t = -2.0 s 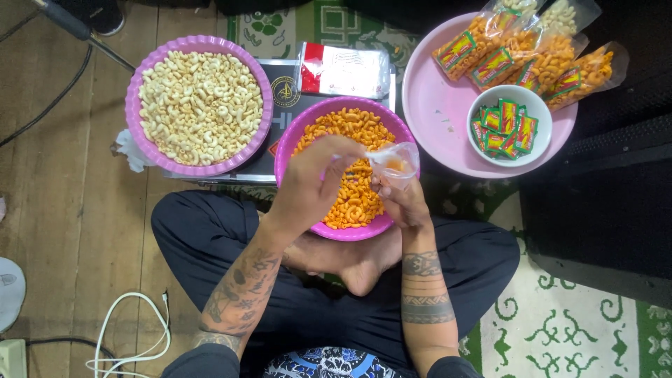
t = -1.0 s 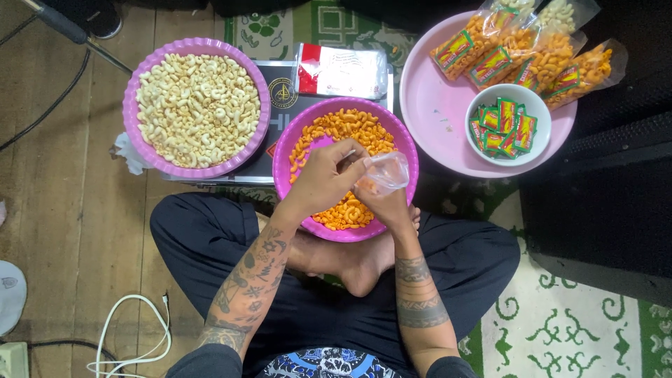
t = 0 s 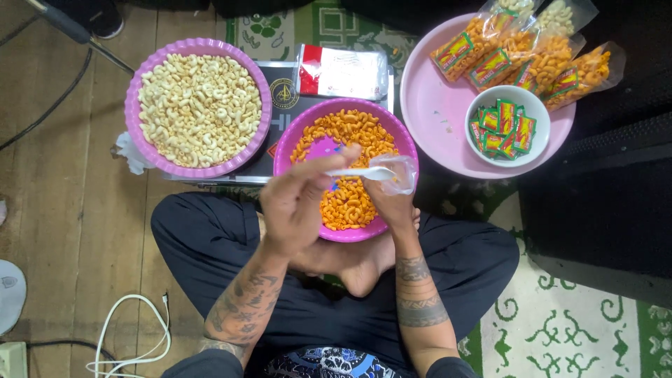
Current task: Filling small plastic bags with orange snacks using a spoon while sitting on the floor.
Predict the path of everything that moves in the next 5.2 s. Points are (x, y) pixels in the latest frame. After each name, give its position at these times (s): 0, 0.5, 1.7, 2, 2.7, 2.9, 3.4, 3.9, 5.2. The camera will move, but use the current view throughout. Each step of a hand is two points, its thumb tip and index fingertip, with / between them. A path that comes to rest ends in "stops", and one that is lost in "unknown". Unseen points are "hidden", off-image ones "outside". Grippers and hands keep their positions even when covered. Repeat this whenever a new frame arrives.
white plastic spoon: (360, 172) hidden (365, 173) (366, 180) (327, 142) (336, 153) (326, 142) (332, 155) (340, 145)
small clear plastic bag: (393, 175) (386, 184) (383, 180) (381, 183) (412, 169) (413, 171) (402, 170) (404, 167) (396, 167)
left hand: (326, 176)/(349, 160) (381, 186)/(400, 178) (357, 170)/(368, 167) (367, 179)/(376, 175) (314, 136)/(315, 134) (326, 145)/(328, 145) (303, 133)/(306, 133) (322, 148)/(325, 147) (318, 140)/(321, 138)
right hand: (362, 179)/(378, 167) (361, 188)/(370, 169) (360, 184)/(376, 166) (359, 189)/(370, 174) (382, 168)/(396, 164) (380, 169)/(396, 165) (372, 169)/(392, 160) (376, 164)/(395, 155) (368, 170)/(381, 158)

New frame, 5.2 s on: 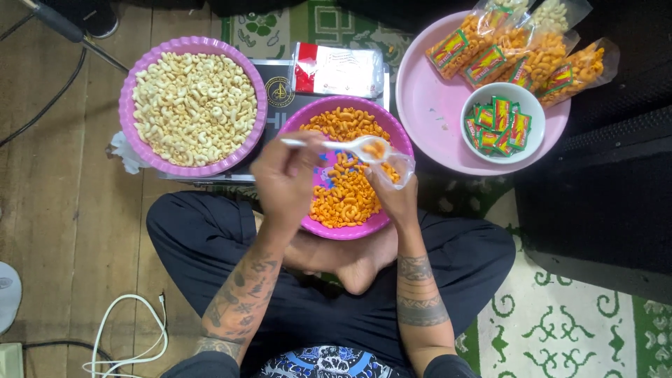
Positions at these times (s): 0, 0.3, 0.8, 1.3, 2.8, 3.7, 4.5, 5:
white plastic spoon: (335, 145) hidden hidden hidden (341, 159) (312, 152) (318, 152) (324, 158)
small clear plastic bag: (392, 167) (374, 169) (363, 167) (350, 164) (373, 168) (394, 159) stops
left hand: (313, 140)/(315, 138) (378, 185)/(392, 189) (383, 185)/(388, 189) (356, 175)/(366, 176) (337, 161)/(343, 155) (302, 148)/(300, 144) (303, 147)/(301, 143) (307, 153)/(305, 150)
right hand: (363, 170)/(377, 158) (364, 179)/(373, 163) (353, 192)/(357, 173) (342, 172)/(348, 152) (354, 169)/(369, 154) (361, 157)/(380, 163) (364, 159)/(388, 147) (360, 159)/(380, 145)

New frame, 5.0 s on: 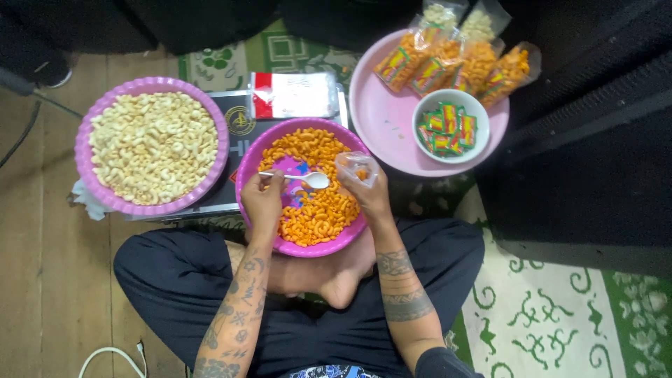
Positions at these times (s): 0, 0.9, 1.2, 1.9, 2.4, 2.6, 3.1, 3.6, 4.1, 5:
white plastic spoon: (296, 177) (298, 178) (291, 175) (332, 188) (328, 192) (326, 194) (317, 194) (316, 194) (326, 203) (298, 176)
small clear plastic bag: (358, 170) (365, 166) (368, 168) (342, 182) (339, 190) (337, 189) (332, 195) (336, 188) (336, 191) (361, 175)
left hand: (278, 175)/(276, 172) (283, 175)/(281, 173) (275, 172)/(273, 170) (331, 188)/(337, 186) (338, 196)/(342, 198) (321, 192)/(328, 190) (317, 192)/(321, 188) (296, 191)/(311, 196) (320, 201)/(331, 204) (279, 175)/(277, 169)
right hand: (328, 174)/(346, 159) (338, 168)/(356, 158) (342, 170)/(360, 159) (325, 191)/(336, 171) (326, 197)/(331, 185) (320, 197)/(329, 187) (313, 196)/(322, 190) (319, 194)/(329, 187) (318, 196)/(328, 186) (338, 172)/(349, 164)

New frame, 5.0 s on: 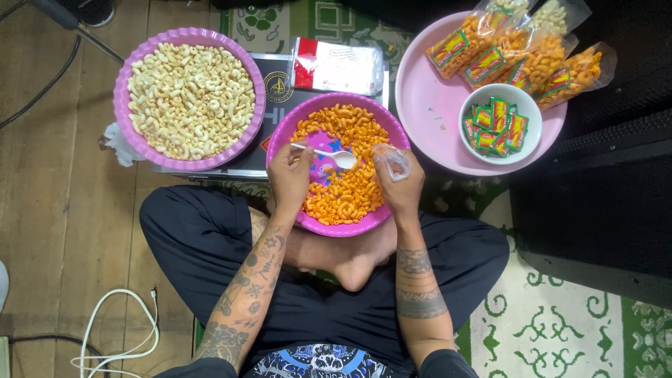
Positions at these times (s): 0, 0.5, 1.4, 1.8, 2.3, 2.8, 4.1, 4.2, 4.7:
white plastic spoon: (326, 153) (329, 159) (351, 156) (362, 173) (329, 160) (306, 197) (407, 163) (411, 165) (373, 163)
small clear plastic bag: (393, 163) (392, 163) (378, 165) (372, 170) (382, 164) (386, 169) (334, 147) (340, 144) (352, 154)
left hand: (308, 150)/(307, 144) (317, 155)/(315, 151) (344, 157)/(345, 151) (357, 171)/(366, 169) (322, 151)/(333, 149) (366, 189)/(368, 169) (337, 170)/(320, 137) (337, 169)/(321, 133) (342, 170)/(339, 147)
right hand: (370, 156)/(382, 149) (371, 158)/(381, 150) (353, 167)/(368, 157) (356, 177)/(363, 164) (360, 158)/(373, 148) (424, 159)/(400, 144) (416, 160)/(415, 158) (427, 164)/(421, 163) (387, 159)/(388, 161)

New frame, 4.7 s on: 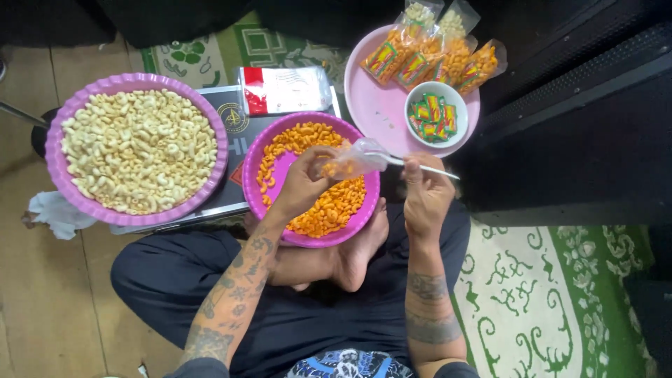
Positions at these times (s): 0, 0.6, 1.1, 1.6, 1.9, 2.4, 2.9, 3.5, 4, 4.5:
white plastic spoon: (410, 164) (376, 176) (393, 177) (366, 170) (363, 171) (388, 160) (376, 157) (375, 153) (357, 151) (362, 150)
small clear plastic bag: (354, 160) (354, 171) (361, 151) (341, 167) (340, 174) (328, 163) (305, 155) (331, 162) (326, 165) (326, 171)
left hand: (347, 177)/(339, 156) (326, 159)/(348, 153) (340, 140)/(344, 128) (317, 156)/(325, 149) (312, 154)/(332, 156) (302, 145)/(315, 146) (269, 135)/(296, 139) (307, 153)/(302, 143) (344, 176)/(315, 167) (321, 163)/(320, 172)
right hand: (409, 158)/(404, 159) (368, 174)/(371, 174) (375, 172)/(380, 167) (361, 173)/(361, 174) (358, 174)/(359, 176) (401, 163)/(391, 172) (374, 158)/(369, 148) (353, 161)/(370, 153) (347, 158)/(345, 156) (345, 163)/(348, 156)

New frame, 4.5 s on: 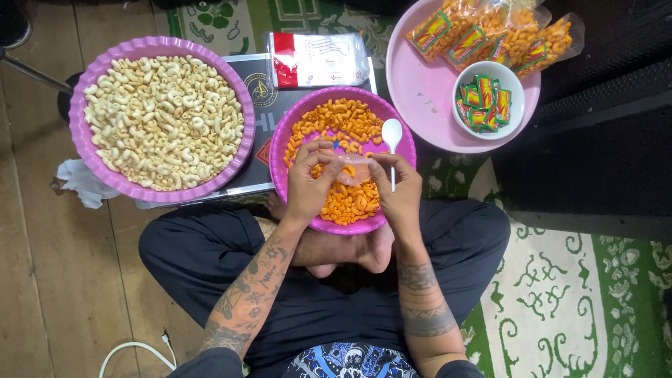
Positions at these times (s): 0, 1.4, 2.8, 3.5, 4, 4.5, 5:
white plastic spoon: (392, 152) (390, 157) (419, 156) (388, 176) (386, 173) (381, 177) (388, 179)
small clear plastic bag: (348, 169) (352, 163) (332, 161) (340, 175) (348, 171) (352, 178) (356, 174)
left hand: (342, 160)/(340, 169) (357, 176)/(347, 151) (342, 176)/(326, 143) (355, 190)/(354, 162) stops
right hand: (369, 162)/(373, 154) (359, 178)/(365, 169) (435, 154)/(425, 150) (391, 178)/(386, 170) (387, 175)/(381, 170) (384, 175)/(377, 167) (410, 180)/(395, 176)

